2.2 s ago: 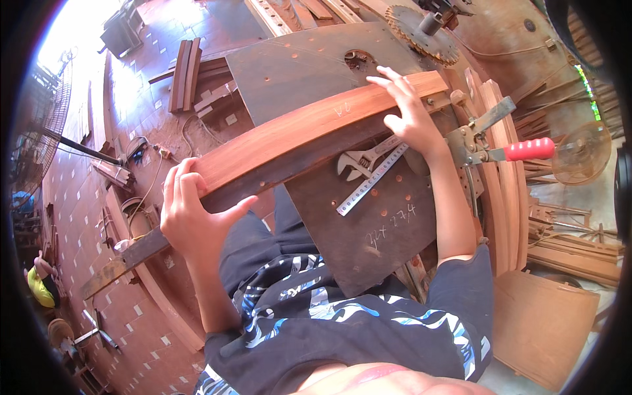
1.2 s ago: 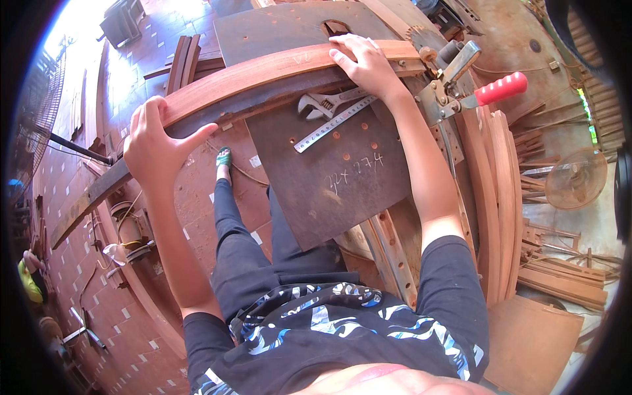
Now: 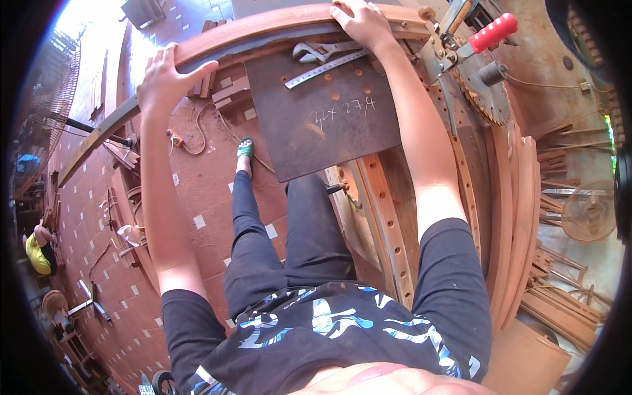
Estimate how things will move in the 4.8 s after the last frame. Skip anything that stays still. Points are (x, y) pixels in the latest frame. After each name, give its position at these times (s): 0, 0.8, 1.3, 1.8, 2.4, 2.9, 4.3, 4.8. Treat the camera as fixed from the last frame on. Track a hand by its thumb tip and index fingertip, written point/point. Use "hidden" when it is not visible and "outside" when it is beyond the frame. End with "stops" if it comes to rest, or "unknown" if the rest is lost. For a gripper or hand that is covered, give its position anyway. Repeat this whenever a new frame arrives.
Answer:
curved wooden plank: (288, 19) (283, 32) (281, 40) (285, 37) (284, 33) (282, 31) (281, 18) (286, 21)
sliding metal saw table with fence and clamp: (301, 49) (305, 64) (301, 65) (301, 63) (304, 62) (302, 60) (299, 48) (303, 53)
left hand: (215, 68)/(171, 46) (219, 81)/(174, 60) (221, 93)/(176, 69) (220, 90)/(176, 68) (220, 90)/(179, 63) (216, 86)/(179, 56) (205, 58)/(172, 48) (203, 61)/(177, 49)
right hand: (331, 8)/(336, 1) (332, 26)/(335, 18) (335, 33)/(337, 22) (333, 31)/(335, 20) (331, 30)/(332, 18) (332, 26)/(336, 10) (328, 10)/outside (330, 16)/(334, 5)

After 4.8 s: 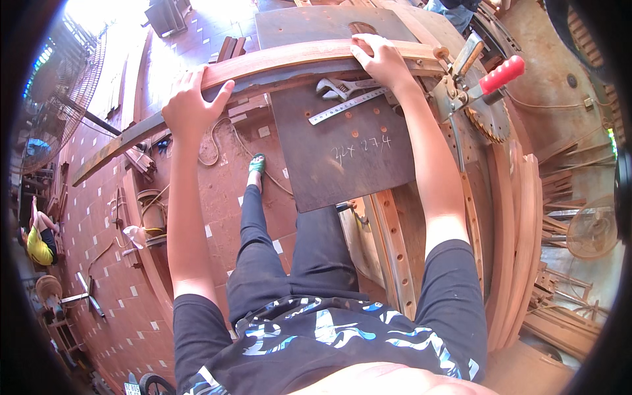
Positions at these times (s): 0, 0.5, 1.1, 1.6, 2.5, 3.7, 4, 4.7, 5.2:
curved wooden plank: (311, 51) (311, 59) (306, 65) (306, 61) (313, 62) (309, 54) (310, 51) (312, 47) (311, 56)
left hand: (229, 83)/(203, 67) (228, 92)/(204, 76) (220, 96)/(198, 84) (201, 96)/(190, 81) (210, 85)/(201, 85) (197, 77)/(189, 78) (192, 74)/(183, 74) (200, 70)/(187, 72) (199, 83)/(191, 80)
right hand: (353, 48)/(357, 37) (355, 55)/(357, 45) (358, 64)/(359, 49) (362, 70)/(358, 51) (367, 48)/(368, 46) (366, 42)/(364, 37) (365, 37)/(364, 36) (355, 39)/(355, 34) (359, 48)/(358, 44)

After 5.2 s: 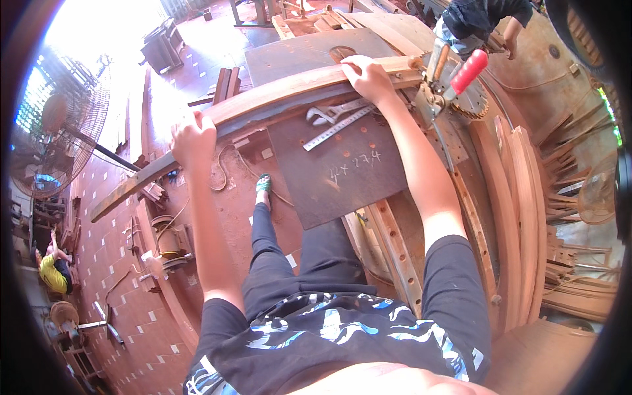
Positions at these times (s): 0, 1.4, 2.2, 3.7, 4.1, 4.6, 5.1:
curved wooden plank: (301, 82) (297, 99) (297, 94) (305, 75) (303, 75) (301, 79) (305, 87)
left hand: (203, 119)/(196, 116) (220, 136)/(201, 130) (211, 132)/(200, 125) (203, 112)/(193, 108) (200, 114)/(190, 110) (212, 115)/(202, 119) (215, 120)/(204, 116)
right hand: (344, 67)/(344, 63) (357, 78)/(356, 78) (354, 75)/(355, 77) (343, 60)/(345, 54) (342, 59)/(344, 55) (346, 62)/(347, 59) (349, 72)/(350, 69)

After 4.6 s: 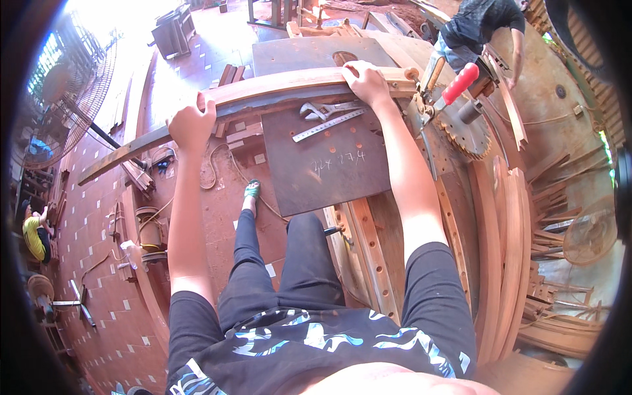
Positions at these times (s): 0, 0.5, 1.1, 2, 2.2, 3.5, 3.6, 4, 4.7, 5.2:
curved wooden plank: (298, 80) (301, 88) (294, 95) (296, 93) (295, 93) (299, 84) (298, 83) (298, 78) stops
sliding metal saw table with fence and clamp: (312, 107) (317, 117) (310, 121) (311, 118) (311, 119) (313, 114) (312, 113) stops
left hand: (208, 102)/(197, 105) (210, 107)/(200, 102) (211, 116)/(199, 107) (207, 118)/(199, 108) (207, 115)/(200, 107) (202, 105)/(198, 98) stops
right hand: (344, 70)/(346, 67) (345, 79)/(347, 78) (348, 87)/(350, 84) (339, 100)/(345, 79) (338, 97)/(345, 77) (336, 86)/(348, 57) (336, 86)/(348, 56) (337, 75)/(351, 55) (343, 63)/(346, 57) (341, 64)/(345, 66)

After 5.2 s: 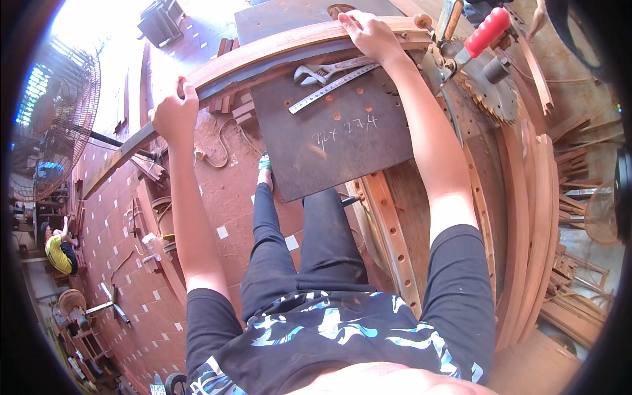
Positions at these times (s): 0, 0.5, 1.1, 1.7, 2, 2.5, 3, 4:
curved wooden plank: (294, 39) (296, 48) (294, 56) (297, 57) (295, 55) (291, 51) (294, 42) (290, 41)
sliding metal saw table with fence and clamp: (311, 70) (314, 78) (314, 87) (318, 87) (315, 86) (312, 81) (312, 74) (311, 68)
left hand: (186, 85)/(180, 80) (191, 91)/(185, 85) (192, 102)/(185, 92) (196, 108)/(186, 97) (197, 102)/(189, 93) (193, 95)/(187, 87) (193, 85)/(190, 79) (209, 74)/(189, 70)
right hand: (339, 17)/(344, 19) (349, 30)/(360, 22) (354, 44)/(362, 33) (353, 57)/(360, 32) (351, 54)/(361, 30) (348, 42)/(358, 25) (346, 29)/(354, 15) (346, 27)/(353, 15)

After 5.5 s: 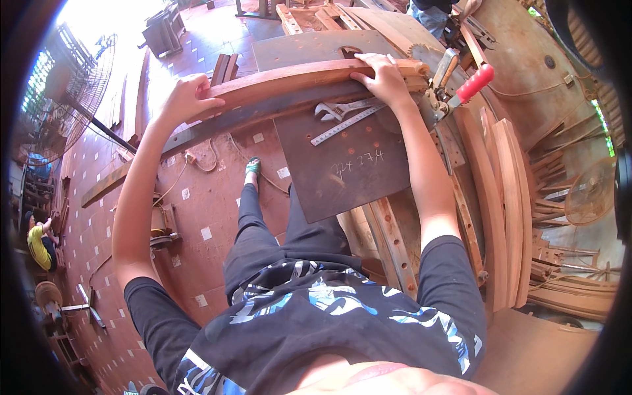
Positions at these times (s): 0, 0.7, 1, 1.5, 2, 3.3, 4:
curved wooden plank: (311, 75) (306, 78) (302, 82) (303, 77) (304, 78) (298, 80) (297, 80)
left hand: (222, 103)/(201, 93) (220, 93)/(211, 105) (221, 102)/(204, 113) (224, 99)/(206, 101) (224, 102)/(205, 102) stops

